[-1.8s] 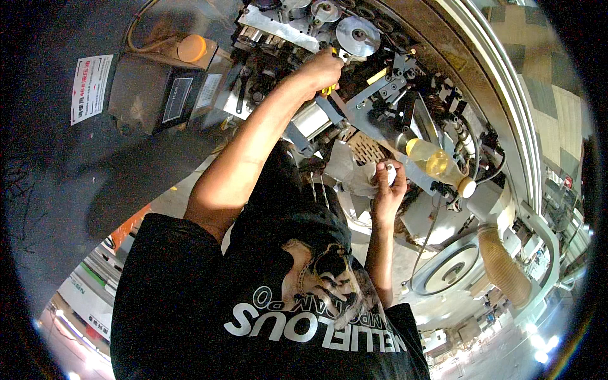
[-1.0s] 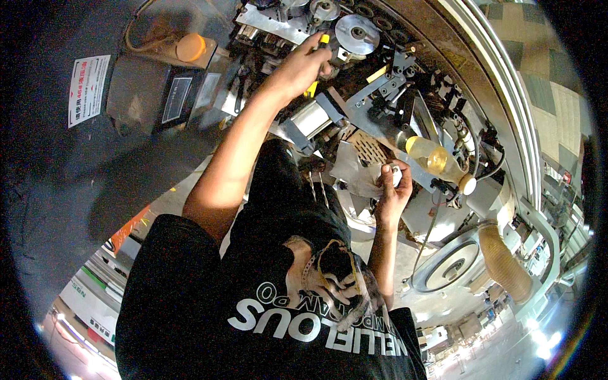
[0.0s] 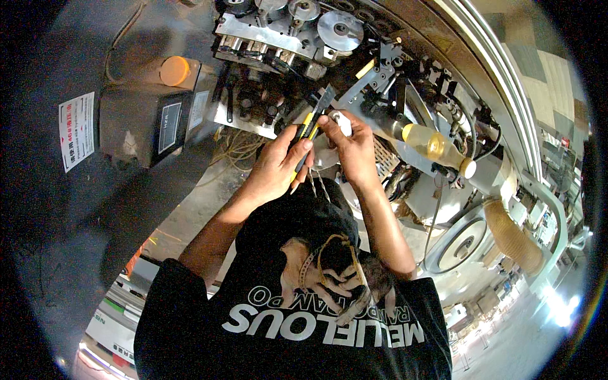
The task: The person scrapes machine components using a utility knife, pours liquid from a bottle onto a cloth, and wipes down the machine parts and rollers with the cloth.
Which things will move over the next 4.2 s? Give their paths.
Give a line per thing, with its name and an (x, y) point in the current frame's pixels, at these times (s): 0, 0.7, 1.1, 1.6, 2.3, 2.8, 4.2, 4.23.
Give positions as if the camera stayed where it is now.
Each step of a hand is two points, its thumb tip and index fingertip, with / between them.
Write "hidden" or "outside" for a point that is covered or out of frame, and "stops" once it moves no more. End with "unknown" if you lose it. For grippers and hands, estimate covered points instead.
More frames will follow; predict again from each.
yellow and black utility knife: (309, 131) (293, 108) (315, 69) (313, 74) (310, 72) (313, 73) (308, 72) (309, 72)
white cloth: (331, 142) (325, 144) (328, 162) (330, 165) (330, 170) stops
left hand: (310, 143)/(313, 143) (291, 100)/(292, 81) (318, 63)/(310, 50) (317, 64)/(306, 51) (315, 63)/(319, 57) (317, 65)/(312, 54) (312, 61)/(315, 60) (313, 62)/(315, 59)
right hand: (321, 122)/(323, 129) (324, 118)/(325, 110) (335, 143)/(331, 138) (341, 146)/(338, 142) (346, 156)/(342, 151) (351, 159)/(347, 154) stops

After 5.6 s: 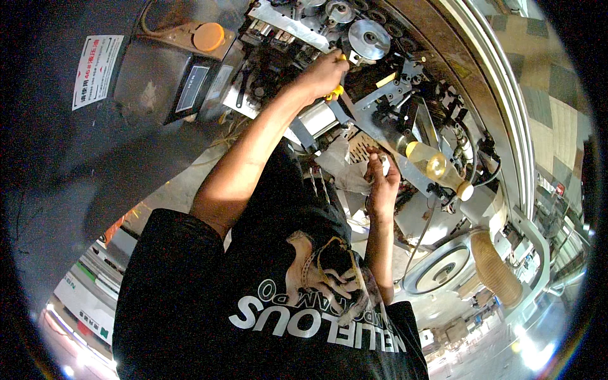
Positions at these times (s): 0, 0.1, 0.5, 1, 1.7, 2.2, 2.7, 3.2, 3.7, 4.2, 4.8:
yellow and black utility knife: (340, 71) (340, 69) (342, 68) (342, 70) (345, 68) (342, 95) (355, 144) (314, 80) (326, 69) (365, 83) (330, 62)
white cloth: (351, 168) (351, 167) (353, 167) (349, 167) (344, 166) (358, 160) (379, 147) (361, 151) (363, 153) (402, 173) (369, 181)
left hand: (349, 65)/(345, 58) (349, 64)/(344, 55) (351, 59)/(344, 50) (353, 61)/(352, 54) (347, 58)/(347, 58) (348, 105)/(343, 69) (351, 163)/(356, 122) (318, 88)/(313, 69) (326, 75)/(322, 61) (346, 92)/(338, 77) (330, 70)/(327, 55)
right hand: (373, 156)/(368, 152) (373, 156)/(369, 153) (377, 155)/(373, 152) (374, 153)/(370, 150) (369, 149)/(365, 149) (384, 141)/(379, 140) (384, 118)/(384, 131) (392, 138)/(387, 143) (386, 143)/(381, 150) (412, 175)/(406, 177) (386, 174)/(381, 176)

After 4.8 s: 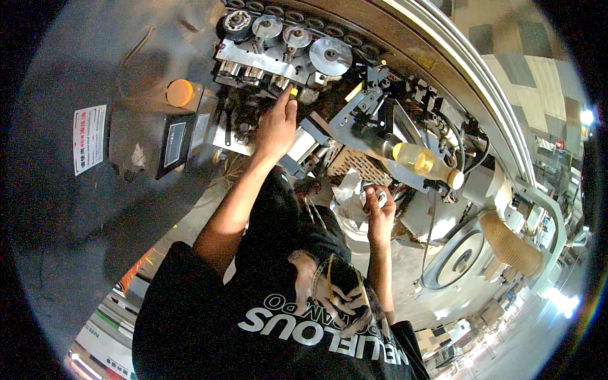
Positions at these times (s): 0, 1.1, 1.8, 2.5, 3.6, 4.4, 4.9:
yellow and black utility knife: (293, 96) (330, 159) (385, 202) (391, 208) stops
white cloth: (354, 199) (364, 190) (418, 260) (430, 262) (324, 158) (308, 115) (306, 120)
plastic bottle of yellow liquid with white cap: (425, 162) (425, 162) (425, 162) (425, 162) (422, 158) (355, 110) (351, 107)
left hand: (294, 103)/(290, 89) (338, 157)/(335, 145) (410, 221)/(409, 214) (431, 264)/(431, 254) (312, 132)/(310, 121) (311, 78)/(315, 66) (305, 79)/(311, 66)
right hand: (369, 189)/(366, 192) (384, 187)/(379, 182) (425, 261)/(425, 260) (436, 260)/(434, 257) (416, 168)/(439, 156) (359, 127)/(376, 98) (355, 123)/(372, 97)

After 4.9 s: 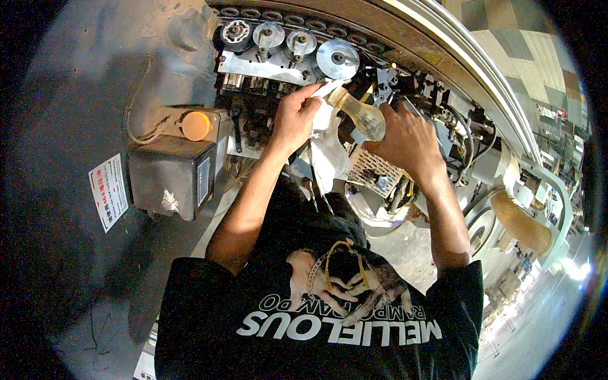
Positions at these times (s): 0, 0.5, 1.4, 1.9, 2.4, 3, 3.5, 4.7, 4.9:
white cloth: (325, 141) (326, 138) (319, 131) (343, 146) (343, 154) (331, 145) (338, 152) (327, 146) (326, 148)
plastic bottle of yellow liquid with white cap: (363, 116) (360, 115) (355, 106) (407, 142) (428, 162) (434, 161) stops
left hand: (320, 100)/(323, 84) (320, 101)/(320, 90) (295, 87)/(301, 82) (329, 83)/(325, 74) (328, 86)/(322, 71) (319, 76)/(314, 61) (327, 87)/(320, 74) (317, 82)/(311, 65) (318, 85)/(310, 69)
right hand: (373, 143)/(387, 114) (372, 141)/(386, 114) (364, 136)/(381, 103) (397, 158)/(421, 137) (420, 165)/(439, 154) (421, 160)/(442, 151) (420, 163)/(443, 153) stops

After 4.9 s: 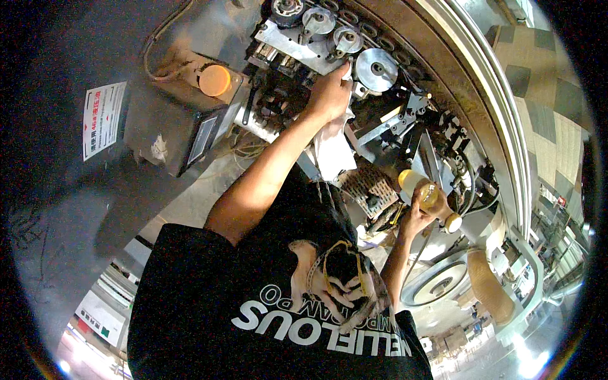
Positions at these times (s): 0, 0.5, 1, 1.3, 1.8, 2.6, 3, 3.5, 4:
left hand: (349, 81)/(346, 63) (347, 87)/(345, 70) (343, 81)/(345, 73) (345, 83)/(346, 75) (345, 80)/(345, 73) (340, 77)/(344, 70) (349, 84)/(347, 73) (350, 90)/(345, 83) (343, 97)/(347, 88)

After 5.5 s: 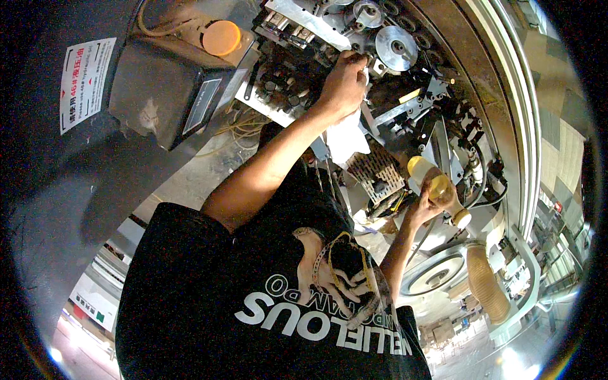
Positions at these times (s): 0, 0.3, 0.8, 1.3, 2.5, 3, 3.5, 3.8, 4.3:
white cloth: (348, 134) (347, 135) (346, 131) (344, 132) (339, 130) (334, 130) (335, 126) (335, 131) (342, 111)
left hand: (362, 74)/(364, 61) (363, 75)/(366, 62) (365, 65)/(366, 49) (364, 61)/(364, 52) (362, 64)/(363, 50) (362, 62)/(364, 48) (364, 59)/(364, 43) (362, 68)/(369, 54) (338, 65)/(347, 59)

